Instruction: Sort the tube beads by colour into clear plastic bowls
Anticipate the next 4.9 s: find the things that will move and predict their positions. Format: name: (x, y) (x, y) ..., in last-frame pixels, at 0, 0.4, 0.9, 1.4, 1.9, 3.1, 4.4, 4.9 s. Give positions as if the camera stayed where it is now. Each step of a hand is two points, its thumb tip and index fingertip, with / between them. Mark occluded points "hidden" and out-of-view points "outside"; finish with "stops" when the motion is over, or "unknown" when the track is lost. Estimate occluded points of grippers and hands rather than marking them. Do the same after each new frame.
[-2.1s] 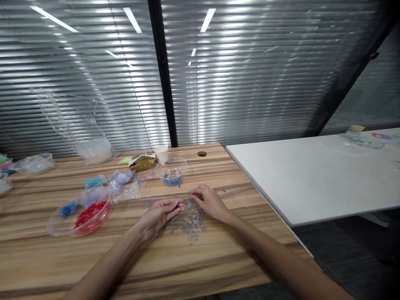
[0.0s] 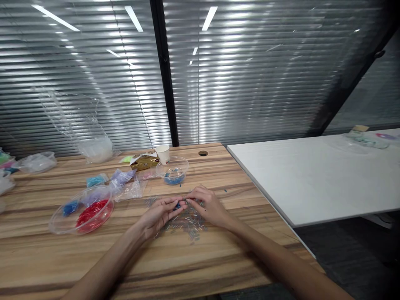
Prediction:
right hand: (189, 201)/(184, 201) (187, 206)/(184, 205) (186, 207)/(183, 206) (187, 207)/(184, 207) (186, 209)/(183, 208) stops

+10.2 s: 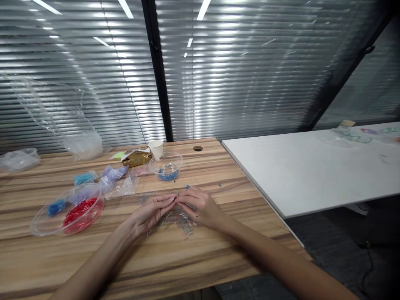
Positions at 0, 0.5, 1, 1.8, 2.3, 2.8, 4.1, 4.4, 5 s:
left hand: (172, 202)/(176, 195) (172, 205)/(176, 196) (173, 205)/(176, 196) (175, 206)/(179, 197) (180, 210)/(182, 201) (183, 213)/(186, 203) (168, 191)/(177, 193) stops
right hand: (182, 204)/(177, 204) (182, 204)/(177, 204) (182, 207)/(177, 205) (181, 208)/(177, 207) (180, 211)/(175, 211) (179, 214)/(175, 213) (185, 199)/(177, 196) (185, 199)/(177, 196) (180, 204)/(176, 203)

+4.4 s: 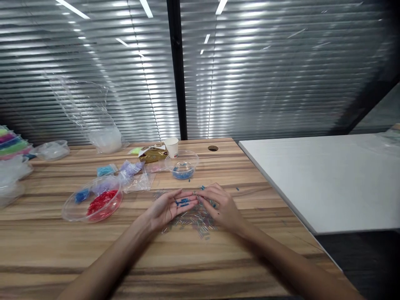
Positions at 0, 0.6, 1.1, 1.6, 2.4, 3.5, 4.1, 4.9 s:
handful of blue tube beads: (183, 203) (186, 204) (189, 205) (189, 205) (189, 208) (191, 214) stops
left hand: (183, 190)/(192, 194) (185, 191)/(191, 193) (186, 191)/(197, 194) (186, 191)/(195, 193) (189, 197)/(198, 198) (190, 197)/(198, 202) (193, 201)/(200, 204) (194, 201)/(199, 205)
right hand: (202, 200)/(195, 196) (198, 204)/(193, 202) (199, 206)/(195, 204) (200, 204)/(196, 203) (199, 206)/(197, 207) (196, 210)/(191, 209) (196, 214)/(194, 216) (196, 215)/(194, 217)

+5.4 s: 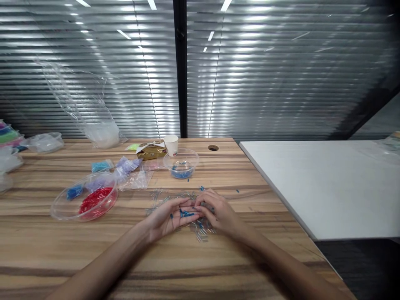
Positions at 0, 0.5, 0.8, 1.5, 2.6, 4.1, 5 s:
left hand: (189, 201)/(195, 204) (190, 202)/(194, 205) (186, 197)/(195, 199) (191, 201)/(197, 203) (180, 143)/(187, 148) (205, 227)/(204, 231) (207, 228)/(207, 233)
right hand: (198, 207)/(196, 209) (195, 212)/(191, 213) (200, 203)/(195, 202) (195, 212)/(193, 214) (216, 181)/(210, 181) (220, 208)/(215, 210) (211, 191)/(210, 191)

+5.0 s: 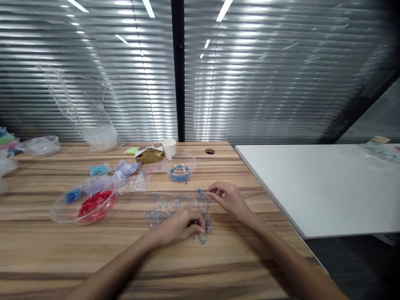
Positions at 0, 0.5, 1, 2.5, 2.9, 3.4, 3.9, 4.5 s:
clear plastic bowl of blue beads: (179, 168) (179, 168) (174, 175) (179, 178) stops
left hand: (205, 229)/(204, 234) (197, 210)/(198, 212) (176, 182)/(177, 182) (180, 188)/(183, 189) (179, 187)/(182, 187) (180, 187)/(182, 187) (180, 188)/(182, 187) (182, 189)/(185, 183)
right hand: (208, 193)/(207, 194) (186, 162)/(184, 160) (184, 178)/(181, 179) (195, 170)/(195, 168) (201, 189)/(200, 190) stops

